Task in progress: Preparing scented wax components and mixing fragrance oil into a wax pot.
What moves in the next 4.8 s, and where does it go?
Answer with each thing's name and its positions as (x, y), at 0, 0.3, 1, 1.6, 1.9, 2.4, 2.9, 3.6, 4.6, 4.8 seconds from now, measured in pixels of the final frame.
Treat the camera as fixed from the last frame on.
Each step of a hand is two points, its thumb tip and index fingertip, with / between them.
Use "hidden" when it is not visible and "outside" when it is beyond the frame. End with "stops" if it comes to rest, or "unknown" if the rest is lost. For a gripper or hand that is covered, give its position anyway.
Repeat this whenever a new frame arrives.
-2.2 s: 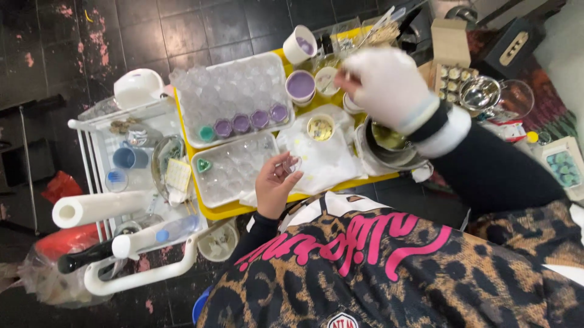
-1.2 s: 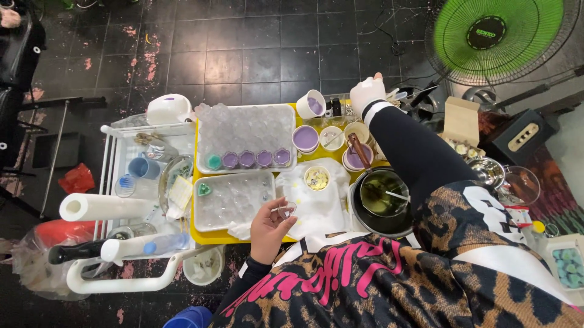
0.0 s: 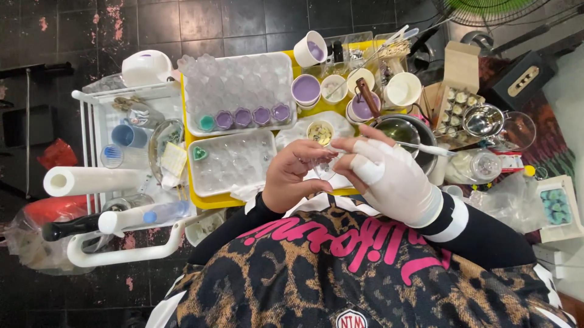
small clear plastic candle mold: (323, 169) (324, 173) (321, 173) (319, 173) (318, 172) (317, 169) (319, 167) (308, 166) (247, 164) (249, 162)
left hand: (329, 191)/(323, 155) (328, 193)/(321, 160) (326, 196)/(316, 162) (330, 194)/(321, 164) (330, 188)/(318, 162) (328, 185)/(315, 165) (326, 177)/(310, 171) (321, 184)/(298, 164) (254, 168)/(245, 150) (253, 165)/(247, 148)
right hand: (342, 173)/(341, 164) (342, 181)/(335, 169) (337, 186)/(327, 170) (328, 180)/(327, 164) (324, 177)/(325, 168) (321, 180)/(321, 170) (323, 181)/(321, 170) (332, 175)/(332, 159) (310, 189)/(307, 180) (312, 189)/(309, 180)

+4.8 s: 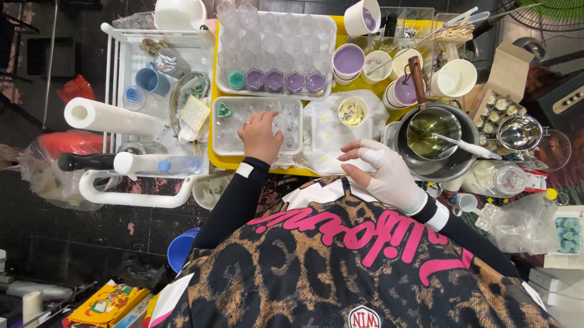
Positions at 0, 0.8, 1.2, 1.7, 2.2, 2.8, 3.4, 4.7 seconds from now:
white-handled metal stirring spoon: (464, 145) (464, 145) (464, 145) (464, 145) (453, 144) (460, 138) (482, 157) (464, 167)
white paper cup with purple wax residue: (362, 17) (362, 17) (362, 17) (362, 17) (362, 17) (362, 17) (362, 17) (379, 61)
left hand: (279, 134)/(276, 114) (285, 125)/(283, 114) (333, 125)/(335, 121) (356, 128)/(359, 123) (356, 119)/(355, 112) (357, 115)/(356, 108) (377, 66)/(379, 54) (383, 84)/(374, 73)
right hand: (345, 169)/(343, 159) (346, 165)/(349, 164) (422, 176)/(411, 176) (505, 158)/(530, 151) (466, 155)/(469, 138) (476, 142)/(472, 133) (500, 163)/(496, 158) (477, 177)/(477, 167)

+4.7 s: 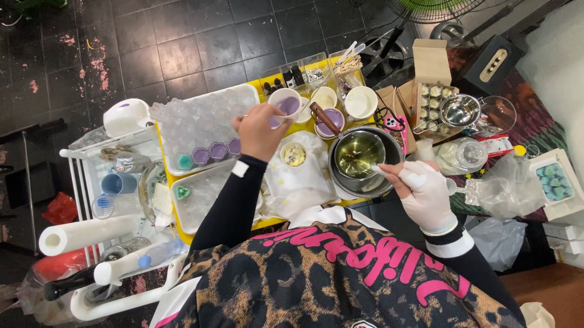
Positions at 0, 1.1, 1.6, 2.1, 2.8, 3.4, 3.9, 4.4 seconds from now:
white-handled metal stirring spoon: (377, 169) (376, 164) (374, 169) (389, 164) (389, 160) (400, 156) (393, 155) (387, 157)
white paper cup with purple wax residue: (285, 105) (262, 110) stops
small pink dye bottle: hidden hidden hidden hidden hidden (276, 74) (287, 113) (300, 164)
left hand: (291, 122)/(279, 117) (271, 126)/(262, 123) (249, 108)/(243, 102) (272, 83)/(280, 80) (273, 75)/(274, 80) (269, 69)/(272, 71) (274, 113)/(275, 106) (289, 166)/(287, 159)
right hand: (386, 175)/(383, 166) (386, 169)/(382, 160) (385, 176)/(382, 167) (403, 162)/(400, 158) (403, 161)/(399, 156) (413, 159)/(409, 154) (405, 152)/(401, 149) (399, 154)/(394, 149)

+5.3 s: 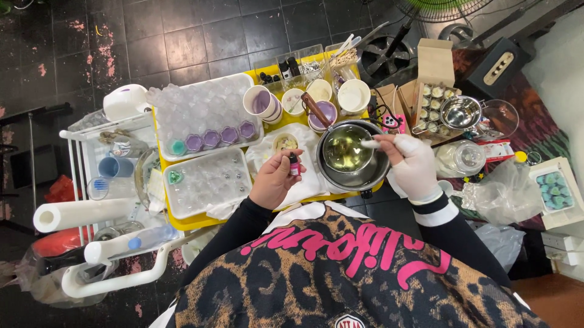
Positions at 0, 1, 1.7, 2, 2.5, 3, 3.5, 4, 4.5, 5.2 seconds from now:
white-handled metal stirring spoon: (369, 144) (374, 141) (374, 127) (380, 134) stops
small pink dye bottle: (295, 167) (305, 169) (329, 173) (335, 171) (343, 182) (333, 179) (334, 177) (341, 173) (336, 178) hidden
left hand: (285, 157)/(300, 153) (307, 177)/(311, 160) (328, 179)/(330, 167) (334, 177)/(335, 162) (333, 191)/(333, 180) (328, 191)/(327, 176) (328, 179)/(326, 170) (338, 179)/(334, 165) (335, 181)/(336, 169) (274, 68)/(272, 69)
right hand: (382, 143)/(379, 138) (392, 136)/(387, 131) (393, 125)/(395, 105) (411, 127)/(420, 113) (352, 170)/(343, 191) (340, 165)/(340, 187) (338, 170)/(334, 186) (349, 169)/(341, 182) (341, 180)/(331, 182) (401, 182)/(385, 176)

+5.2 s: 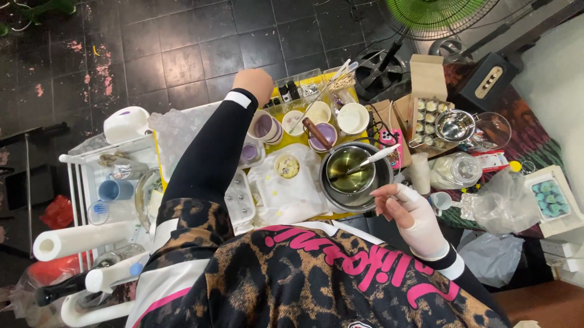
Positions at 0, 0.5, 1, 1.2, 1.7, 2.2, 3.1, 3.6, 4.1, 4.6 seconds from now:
small blue dye bottle: hidden hidden hidden hidden hidden hidden hidden hidden (280, 108) (325, 175)
small black bottle cap: hidden hidden hidden hidden hidden hidden hidden hidden (272, 104) (314, 170)
left hand: (265, 91)/(263, 92) (267, 91)/(265, 93) (265, 90)/(264, 94) (262, 87)/(258, 87) (280, 110)/(276, 107) (256, 86)/(256, 85) (262, 95)/(262, 96) (263, 98)/(263, 98) (270, 108)/(264, 104) (309, 178)/(312, 166)
right hand: (389, 202)/(374, 195) (389, 195)/(376, 192) (384, 195)/(374, 191) (387, 193)/(376, 190) (373, 182)/(363, 180) (374, 188)/(364, 186) (379, 190)/(369, 188) (382, 191)/(371, 189) (384, 188)/(373, 187) (350, 178)/(327, 161)

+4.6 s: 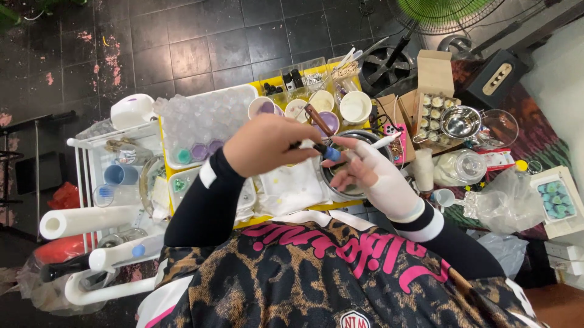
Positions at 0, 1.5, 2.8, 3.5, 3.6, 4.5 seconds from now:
small blue dye bottle: (331, 153) (362, 187) (382, 165) (351, 142) (351, 138) (356, 124)
small black bottle cap: (320, 148) (362, 185) (342, 132) hidden hidden hidden
left hand: (315, 155)/(318, 144) (339, 189)/(344, 170) (340, 130)/(350, 122) (288, 161)/(293, 152) (285, 164)/(290, 155) (291, 170)/(298, 163)
right hand: (355, 158)/(333, 141) (381, 183)/(349, 184) (387, 169)/(387, 163) (346, 144)/(354, 136) (346, 141)/(354, 133) (346, 127)/(357, 122)

